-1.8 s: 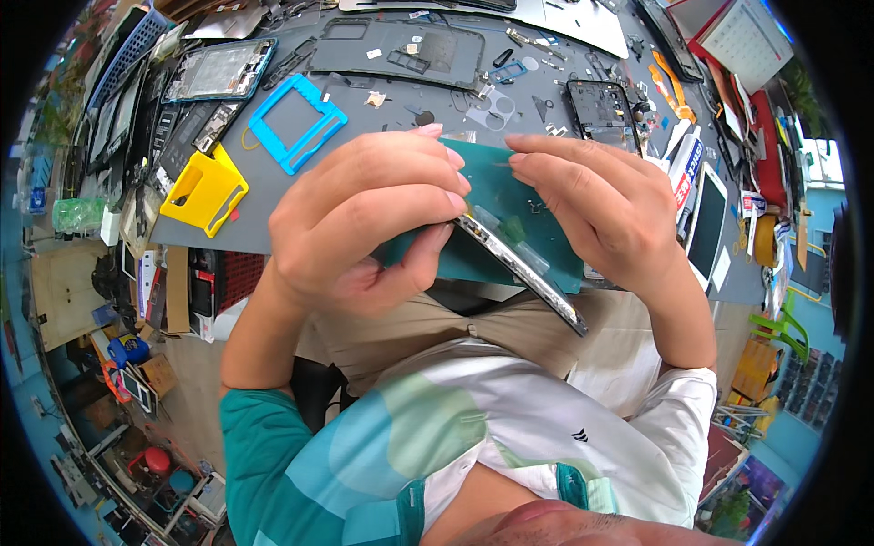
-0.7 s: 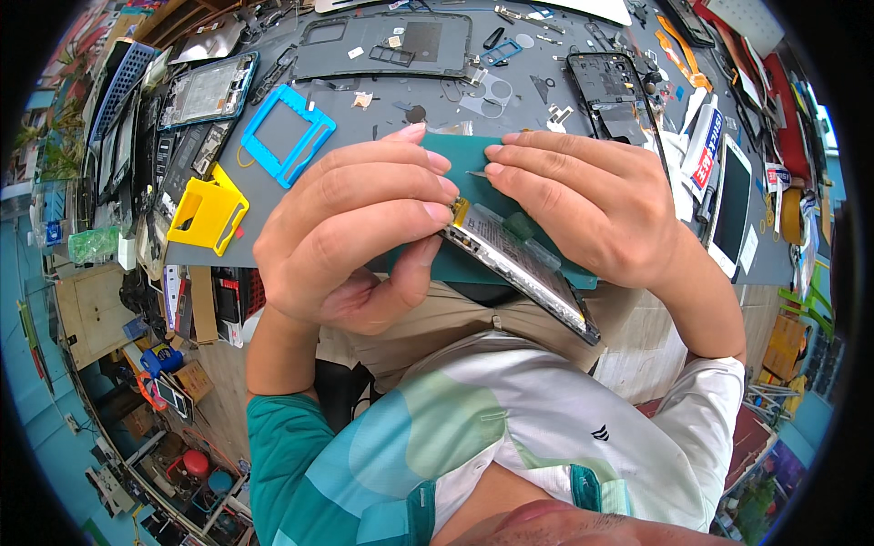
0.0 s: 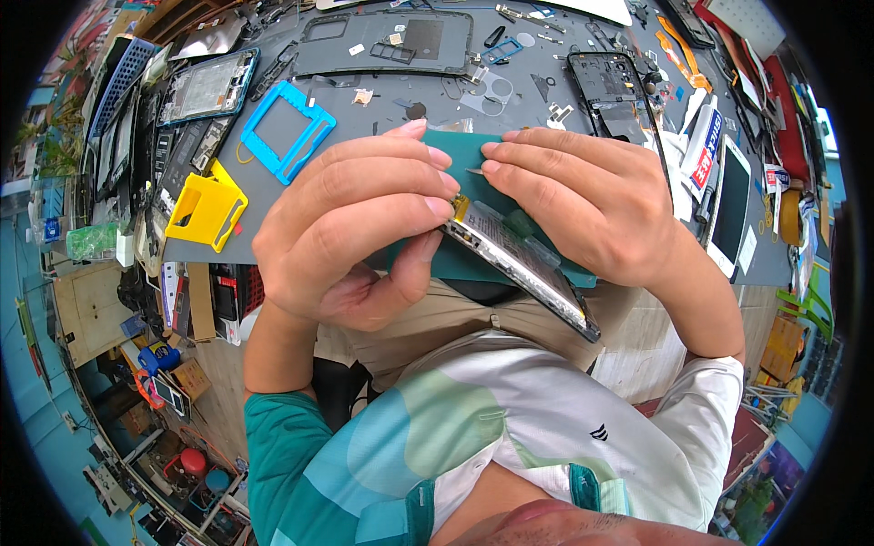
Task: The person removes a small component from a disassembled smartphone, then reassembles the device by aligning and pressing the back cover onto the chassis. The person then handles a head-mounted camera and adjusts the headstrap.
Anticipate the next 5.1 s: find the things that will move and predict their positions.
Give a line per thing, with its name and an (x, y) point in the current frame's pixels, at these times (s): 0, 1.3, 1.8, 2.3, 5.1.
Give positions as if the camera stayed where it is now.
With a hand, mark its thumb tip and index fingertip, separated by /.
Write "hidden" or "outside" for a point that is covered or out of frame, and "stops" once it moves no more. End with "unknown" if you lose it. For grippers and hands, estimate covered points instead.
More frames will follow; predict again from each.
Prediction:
right hand: (531, 205)/(507, 164) (514, 206)/(516, 182) (512, 209)/(514, 182) (515, 178)/(520, 173) (565, 238)/(552, 232)

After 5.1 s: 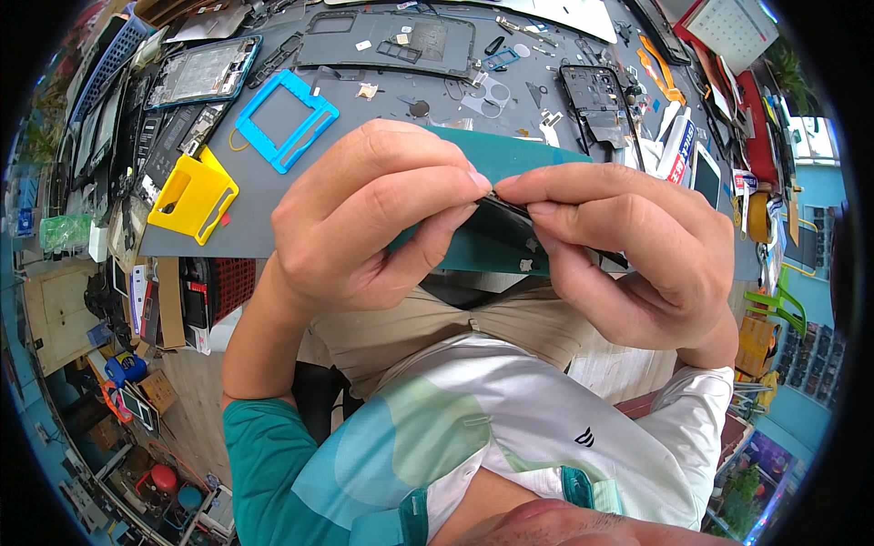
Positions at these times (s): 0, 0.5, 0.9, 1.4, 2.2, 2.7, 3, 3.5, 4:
right hand: (567, 227)/(561, 218) (555, 220)/(560, 225) (560, 221)/(567, 227) (577, 222)/(570, 211) (571, 225)/(567, 215) (545, 222)/(555, 221) (567, 226)/(564, 220) (577, 218)/(574, 211) (574, 218)/(573, 209)

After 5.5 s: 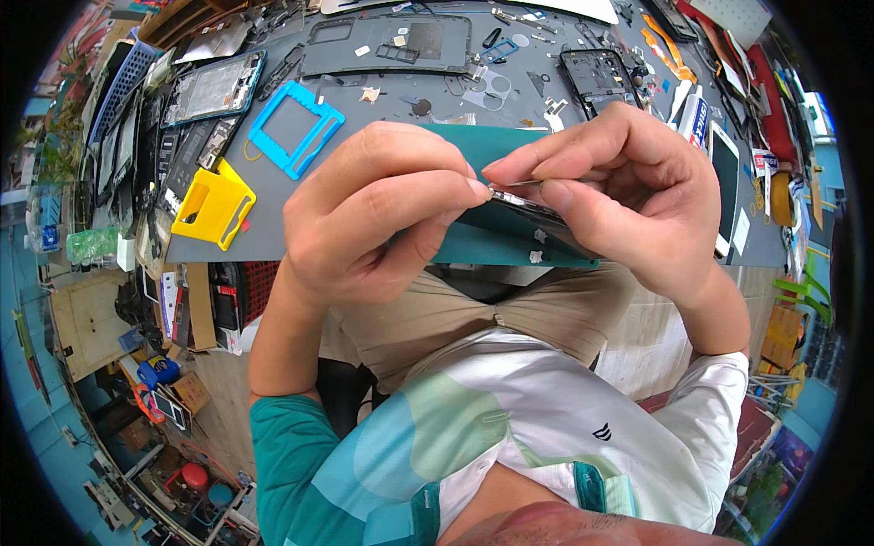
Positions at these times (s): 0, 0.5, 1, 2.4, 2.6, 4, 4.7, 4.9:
right hand: (560, 196)/(554, 181) (553, 198)/(540, 189) stops

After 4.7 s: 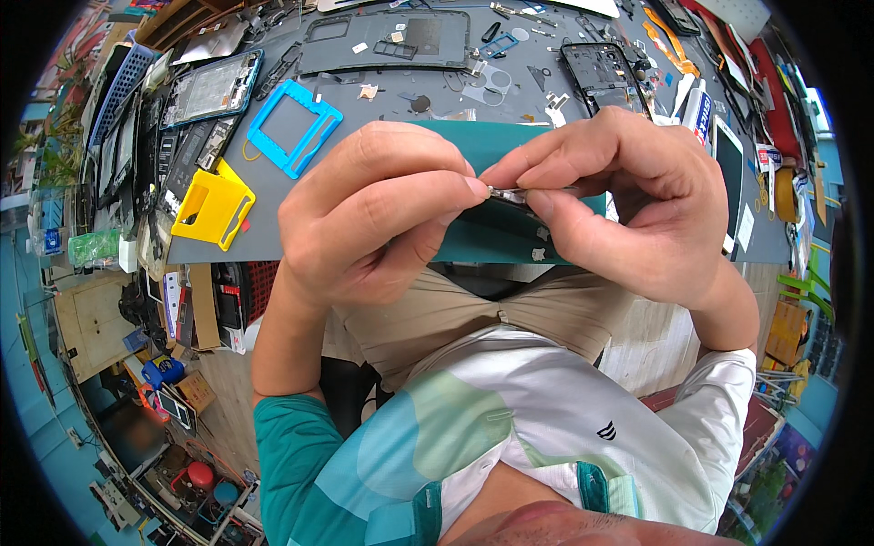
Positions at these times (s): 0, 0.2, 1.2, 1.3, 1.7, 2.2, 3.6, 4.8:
thin metal pry blade: (515, 188) (515, 188) (517, 183) (517, 183) (515, 183) (515, 185) (480, 161) (477, 165)
right hand: (553, 197)/(541, 188) (553, 198)/(541, 190) (549, 191)/(537, 181) (549, 191)/(537, 181) (547, 192)/(536, 181) (549, 194)/(539, 183) (507, 171)/(523, 182) (499, 157)/(533, 176)

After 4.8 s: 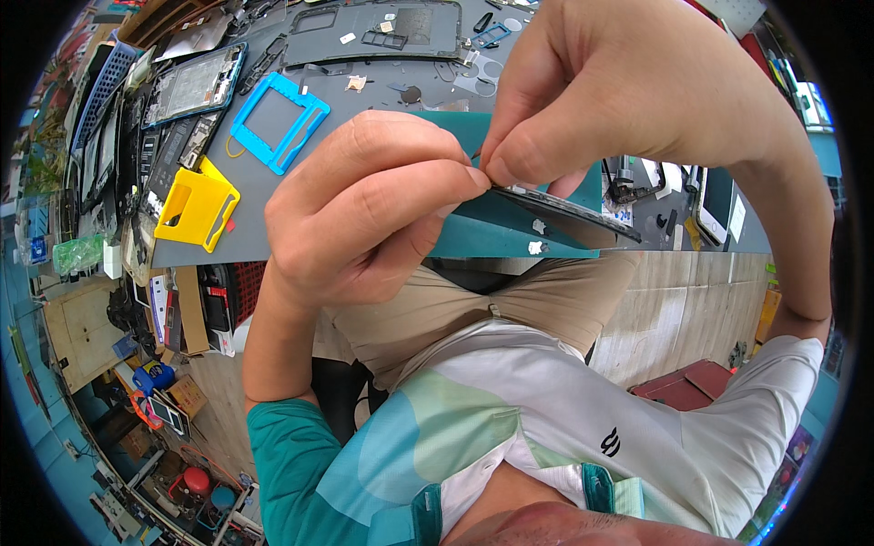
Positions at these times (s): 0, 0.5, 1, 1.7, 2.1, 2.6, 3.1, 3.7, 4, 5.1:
right hand: (499, 146)/(532, 167) (518, 162)/(539, 174) (510, 151)/(539, 172) (506, 151)/(537, 172) (511, 149)/(543, 168) (514, 164)/(539, 175) (515, 160)/(550, 178) (516, 160)/(542, 163) (509, 175)/(521, 165) (510, 172)/(534, 164)

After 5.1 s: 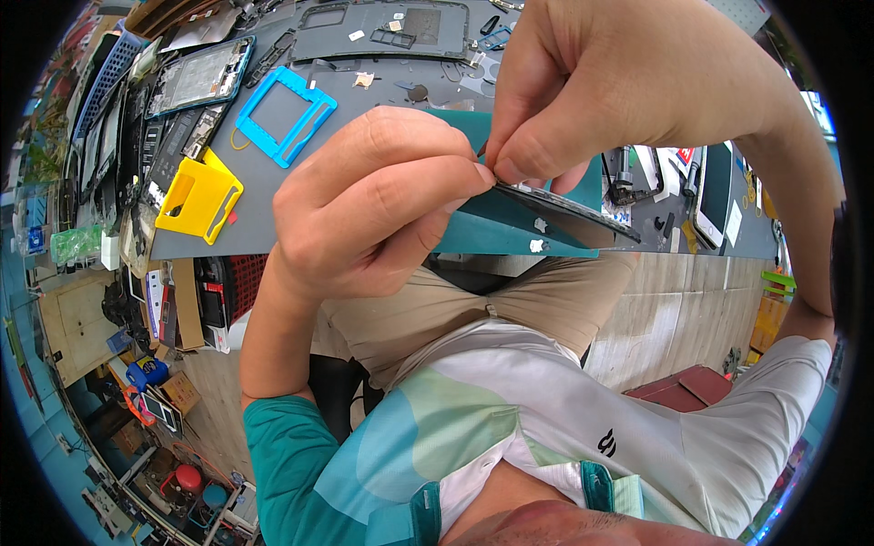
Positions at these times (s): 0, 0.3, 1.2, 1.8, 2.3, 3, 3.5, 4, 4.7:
disassembled smartphone with battery: (513, 192) (514, 192) (515, 193) (512, 195) (500, 204) (505, 218) (494, 236) (486, 259) (476, 261)
thin metal pry blade: (482, 149) (480, 150) (515, 123) (532, 111) (559, 103) (530, 115) (530, 115) hidden hidden
black phone back frame: hidden hidden hidden (600, 101) (600, 101) (600, 101) (600, 101) (601, 105) (618, 100)
right hand: (518, 169)/(540, 163) (528, 176)/(536, 165) (522, 165)/(533, 173) (581, 126)/(569, 109) (586, 146)/(552, 119) (619, 152)/(640, 117) (630, 183)/(669, 150) (659, 164)/(668, 151) (681, 133)/(681, 108)

